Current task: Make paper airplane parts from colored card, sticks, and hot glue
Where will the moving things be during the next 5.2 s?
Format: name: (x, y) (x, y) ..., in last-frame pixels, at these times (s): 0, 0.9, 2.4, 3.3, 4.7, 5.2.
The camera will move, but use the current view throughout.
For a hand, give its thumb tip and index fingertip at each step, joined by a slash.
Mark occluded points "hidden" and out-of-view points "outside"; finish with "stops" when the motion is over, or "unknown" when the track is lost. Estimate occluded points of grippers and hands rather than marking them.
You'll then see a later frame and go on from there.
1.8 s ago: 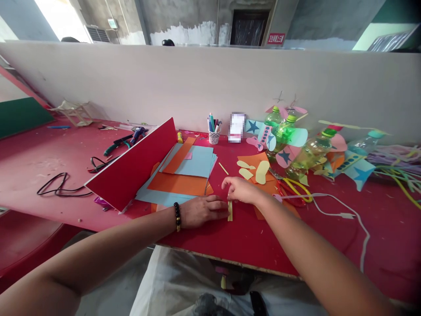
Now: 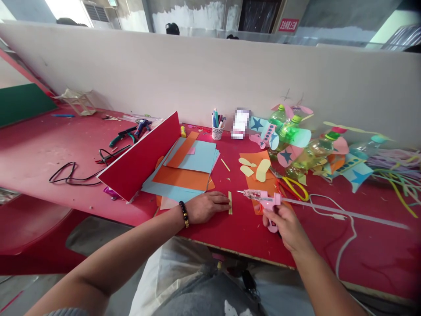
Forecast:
pink hot glue gun: (264, 199) (254, 196) (255, 204) (258, 215) (290, 216) (291, 216)
right hand: (265, 208)/(261, 207) (250, 204)/(251, 201) (254, 212)/(252, 205) (257, 225)/(253, 213) (289, 229)/(290, 228) (289, 229)/(290, 228)

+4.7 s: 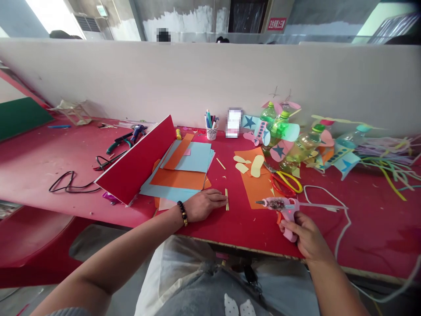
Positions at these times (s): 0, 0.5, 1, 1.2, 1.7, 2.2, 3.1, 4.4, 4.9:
left hand: (216, 206)/(230, 204) (218, 207)/(232, 204) (219, 207)/(232, 204) (219, 207)/(232, 204) (220, 208)/(232, 205) (220, 210)/(232, 205) (223, 212)/(234, 205) stops

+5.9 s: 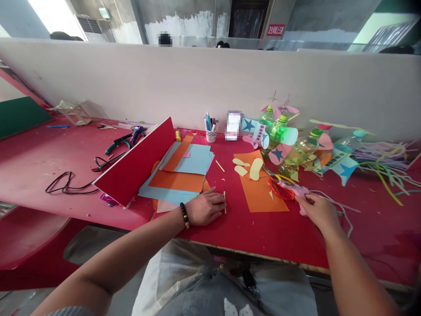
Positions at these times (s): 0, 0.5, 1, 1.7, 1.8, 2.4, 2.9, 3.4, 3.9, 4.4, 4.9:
yellow paper-wrapped stick: (225, 203) (224, 203) (223, 201) (223, 202) (223, 201) (223, 201) (224, 201) (227, 196) (233, 185) stops
left hand: (221, 214)/(228, 208) (221, 212)/(227, 209) (221, 212)/(225, 209) (221, 211)/(225, 209) (221, 211)/(225, 209) (221, 211)/(225, 209) (221, 211)/(224, 210) (220, 205)/(224, 200) (232, 187)/(232, 187) (229, 186)/(231, 187) (228, 184)/(231, 183)
right hand: (297, 196)/(303, 201) (247, 196)/(240, 192) (233, 190)/(222, 190) (235, 193)/(225, 196) (236, 193)/(224, 193) (230, 197)/(228, 199) (230, 193)/(220, 190) (231, 193)/(231, 196) (237, 185)/(236, 185) (234, 186)/(234, 188) (236, 183)/(237, 187)

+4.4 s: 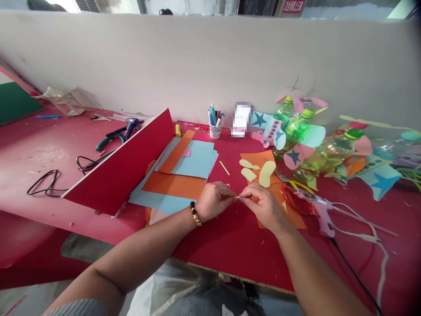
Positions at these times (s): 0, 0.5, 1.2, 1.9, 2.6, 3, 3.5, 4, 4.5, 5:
yellow paper-wrapped stick: (237, 197) (238, 194) (240, 192) (215, 163) (223, 170) (227, 174) (231, 177) (232, 181) (231, 181) (229, 168)
yellow paper-wrapped stick: (224, 168) (224, 168) (224, 168) (223, 167) (234, 175) (229, 179) (232, 183) (238, 183) (235, 182) (229, 180)
left hand: (236, 198)/(238, 199) (234, 195)/(238, 193) (232, 192)/(234, 192) (218, 170)/(215, 173) (226, 180)/(223, 180) (230, 185)/(226, 185) (233, 188)/(228, 188) (234, 193)/(227, 190) (233, 191)/(225, 188) (228, 175)/(224, 174)
right hand: (242, 197)/(242, 201) (245, 195)/(246, 200) (255, 185)/(247, 190) (227, 173)/(229, 174) (236, 182)/(237, 184) (231, 186)/(230, 188) (233, 183)/(235, 183) (236, 182)/(237, 187) (245, 177)/(238, 184) (223, 199)/(227, 206)

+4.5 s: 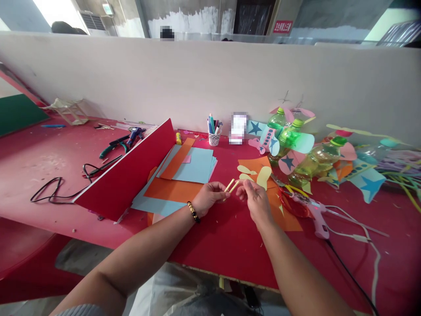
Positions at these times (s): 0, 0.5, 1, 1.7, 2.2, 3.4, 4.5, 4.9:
yellow paper-wrapped stick: (230, 185) (229, 174) (238, 184) (233, 168) hidden (230, 167) stops
yellow paper-wrapped stick: (234, 187) (228, 185) (237, 185) (233, 168) hidden (230, 168) stops
long rounded yellow card cutout: (263, 177) (263, 177) (263, 177) (263, 177) (263, 177) (233, 193) (223, 171) (225, 172)
left hand: (232, 195)/(225, 193) (227, 180)/(223, 179) (237, 190)/(233, 184) (229, 171)/(229, 167) (240, 167)/(240, 163) (225, 187)/(223, 181) (214, 170)/(213, 169) (215, 170)/(214, 169)
right hand: (243, 182)/(237, 188) (223, 203)/(227, 210) (226, 209)/(226, 209) (224, 210)/(228, 212) (224, 209)/(227, 212) (249, 185)/(250, 178) (212, 236)/(207, 210) (231, 199)/(227, 189)

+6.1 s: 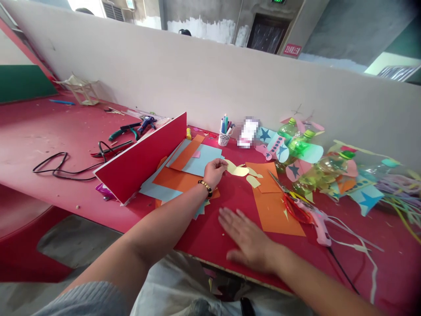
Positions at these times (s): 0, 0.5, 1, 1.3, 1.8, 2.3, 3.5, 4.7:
long rounded yellow card cutout: (237, 169) (244, 181) (244, 192) (243, 196) (247, 195) (249, 197) stops
left hand: (228, 167)/(228, 166) (235, 176)/(237, 175) (239, 187)/(238, 185) (239, 191)/(242, 183) (245, 192)/(242, 187) (248, 191)/(244, 187) (249, 189)/(244, 183) (248, 187)/(242, 183)
right hand: (228, 257)/(219, 219) (252, 299)/(237, 266) (256, 183)/(257, 178) (251, 184)/(253, 181) (260, 187)/(260, 188) (254, 191)/(256, 193) (252, 189)/(251, 194) (250, 190)/(250, 193)

